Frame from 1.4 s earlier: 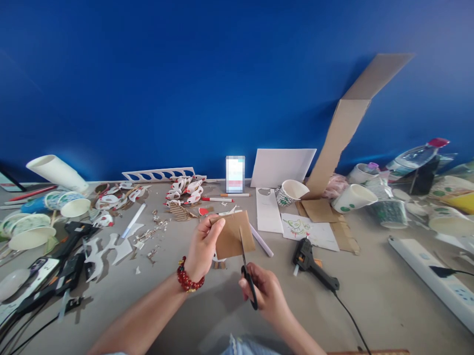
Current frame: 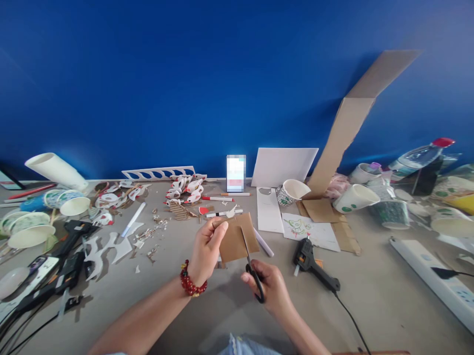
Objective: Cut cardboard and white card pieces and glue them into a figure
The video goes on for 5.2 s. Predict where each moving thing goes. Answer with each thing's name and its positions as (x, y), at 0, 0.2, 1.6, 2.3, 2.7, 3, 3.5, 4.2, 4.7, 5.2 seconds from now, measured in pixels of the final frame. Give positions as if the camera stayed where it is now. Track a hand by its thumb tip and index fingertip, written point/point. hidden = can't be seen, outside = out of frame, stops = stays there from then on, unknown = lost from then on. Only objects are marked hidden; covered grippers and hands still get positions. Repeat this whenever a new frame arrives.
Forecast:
brown cardboard rectangle: (237, 238) (237, 238) (240, 248) (239, 243) (245, 241) (253, 229) (231, 239) (229, 270) (231, 259) (229, 252)
black-handled scissors: (250, 262) (249, 264) (253, 265) (252, 258) (257, 253) (263, 241) (272, 243) (257, 233) (264, 231) (272, 231)
small brown cardboard offcut: hidden hidden hidden hidden hidden (265, 226) (263, 196) stops
thin brown cardboard strip: hidden hidden hidden hidden hidden hidden hidden (232, 243) (237, 238) (244, 246)
left hand: (226, 223)/(228, 229) (225, 223)/(228, 227) (230, 231)/(232, 237) (231, 227)/(233, 231) (238, 224)/(239, 231) (249, 214)/(249, 220) (233, 220)/(232, 227) (231, 247)/(228, 256) (221, 240)/(220, 251) (224, 252)/(219, 257)
right hand: (239, 276)/(258, 285) (244, 277)/(252, 291) (245, 277)/(254, 291) (240, 262)/(252, 278) (246, 255)/(255, 280) (255, 242)/(262, 264) (259, 257)/(269, 257) (238, 248)/(243, 244) (248, 241)/(252, 241) (255, 240)/(258, 241)

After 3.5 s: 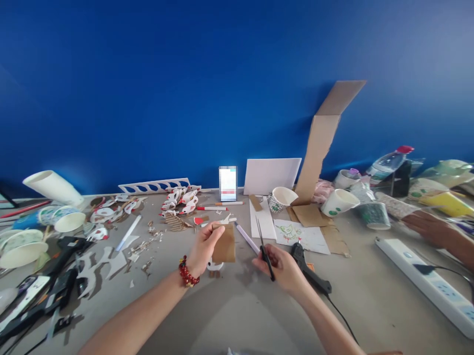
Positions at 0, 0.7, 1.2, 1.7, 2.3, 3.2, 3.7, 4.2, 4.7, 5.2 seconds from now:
brown cardboard rectangle: (224, 245) (222, 275) (223, 264) (222, 257) (212, 253) (213, 254) (208, 250) (215, 257) stops
black-handled scissors: (263, 248) (247, 238) (254, 235) (261, 235) (260, 249) (249, 243) (263, 257) (235, 277) stops
thin brown cardboard strip: hidden (224, 249) (229, 244) (237, 252) (245, 261) stops
left hand: (225, 226)/(224, 233) (223, 252)/(221, 262) (214, 246)/(213, 257) (217, 258)/(213, 264) (205, 251)/(207, 255) (206, 255)/(206, 260) (204, 254)/(209, 250) (210, 260)/(216, 248) stops
right hand: (251, 261)/(261, 262) (230, 253)/(235, 249) (239, 246)/(243, 245) (246, 244)/(250, 246) (258, 256)/(262, 260) (237, 254)/(238, 254) (256, 268)/(252, 277) (228, 295)/(232, 304) (228, 297)/(236, 308) (230, 295)/(238, 311)

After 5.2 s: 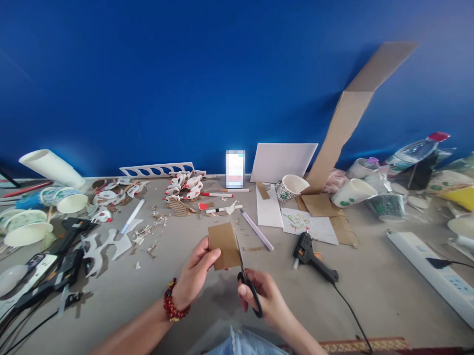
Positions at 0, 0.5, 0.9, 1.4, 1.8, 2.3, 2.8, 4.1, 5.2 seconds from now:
brown cardboard rectangle: (224, 246) (225, 246) (228, 250) (230, 249) (241, 246) (244, 252) (228, 238) (211, 233) (211, 234)
black-handled scissors: (243, 269) (244, 269) (246, 270) (248, 268) (257, 261) (278, 226) (265, 230) (237, 251) (237, 253)
left hand: (219, 248)/(225, 238) (221, 249)/(226, 240) (225, 252)/(230, 248) (227, 251)/(233, 244) (237, 246)/(241, 246) (239, 250)/(236, 254) (229, 258)/(236, 251) (218, 240)/(224, 246) (219, 241)/(223, 243)
right hand: (239, 284)/(245, 298) (240, 284)/(247, 298) (240, 285)/(245, 297) (240, 281)/(248, 294) (246, 266)/(251, 281) (261, 240)/(260, 240) (247, 239)/(248, 244) (236, 267)/(234, 274) (235, 271)/(240, 278)

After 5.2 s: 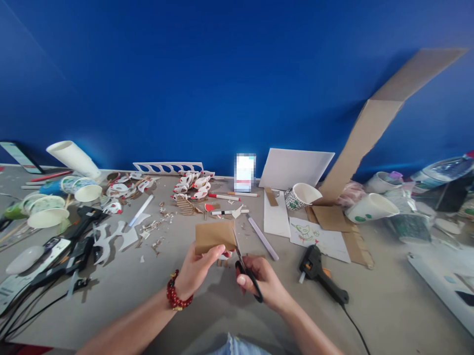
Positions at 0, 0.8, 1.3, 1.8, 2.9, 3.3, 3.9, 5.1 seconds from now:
brown cardboard rectangle: (216, 237) (215, 236) (217, 240) (218, 242) (220, 239) (223, 243) (222, 244) (226, 245)
left hand: (224, 245)/(227, 247) (222, 244)/(227, 253) (224, 247)/(227, 248) (225, 249)/(228, 251) (222, 244)/(226, 254) (228, 248)/(232, 268) stops

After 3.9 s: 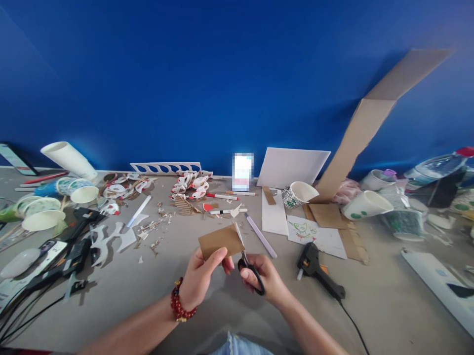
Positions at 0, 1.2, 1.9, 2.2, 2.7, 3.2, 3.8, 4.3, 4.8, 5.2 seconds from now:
brown cardboard rectangle: (221, 243) (224, 244) (234, 236) (238, 233) (241, 236) (240, 237) (223, 233) (224, 245) (208, 234) (208, 237)
black-handled scissors: (244, 256) (246, 257) (252, 249) (254, 246) (256, 248) (255, 249) (260, 238) (262, 248) (236, 259) (233, 263)
left hand: (225, 248)/(230, 267) (228, 250)/(233, 269) (239, 241)/(242, 257) (243, 238)/(244, 255) (245, 241)/(244, 256) (242, 241)/(243, 256) (229, 240)/(227, 255) (227, 256)/(225, 260) (215, 243)/(221, 253) (218, 245)/(226, 247)
right hand: (241, 272)/(247, 281) (239, 267)/(239, 277) (244, 255)/(249, 266) (248, 253)/(247, 262) (249, 251)/(247, 262) (246, 250)/(244, 264) (252, 249)/(247, 257) (243, 257)/(245, 263) (233, 274)/(237, 285) (228, 282)/(237, 287)

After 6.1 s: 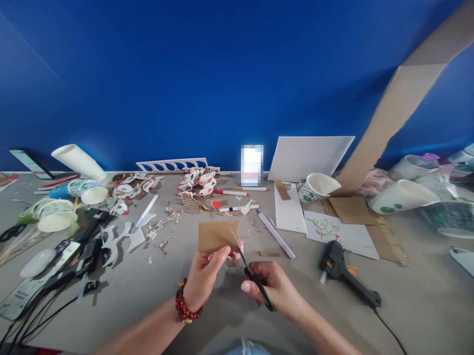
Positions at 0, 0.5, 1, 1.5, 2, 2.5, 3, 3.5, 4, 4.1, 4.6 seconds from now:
brown cardboard rectangle: (218, 237) (218, 236) (217, 239) (219, 242) (222, 244) (223, 243) (230, 253) stops
left hand: (229, 246)/(238, 247) (229, 246)/(237, 248) (229, 247)/(237, 247) (230, 251)/(238, 257) (233, 254)/(241, 254) (220, 240)/(228, 239) (225, 248)/(225, 251) stops
right hand: (241, 285)/(255, 291) (240, 281)/(255, 290) (238, 285)/(252, 291) (239, 284)/(255, 290) (242, 283)/(252, 290) (244, 282)/(258, 289) (254, 287)/(258, 288) (253, 282)/(263, 286) (251, 283)/(260, 287) (251, 283)/(260, 287) (249, 279)/(260, 289)

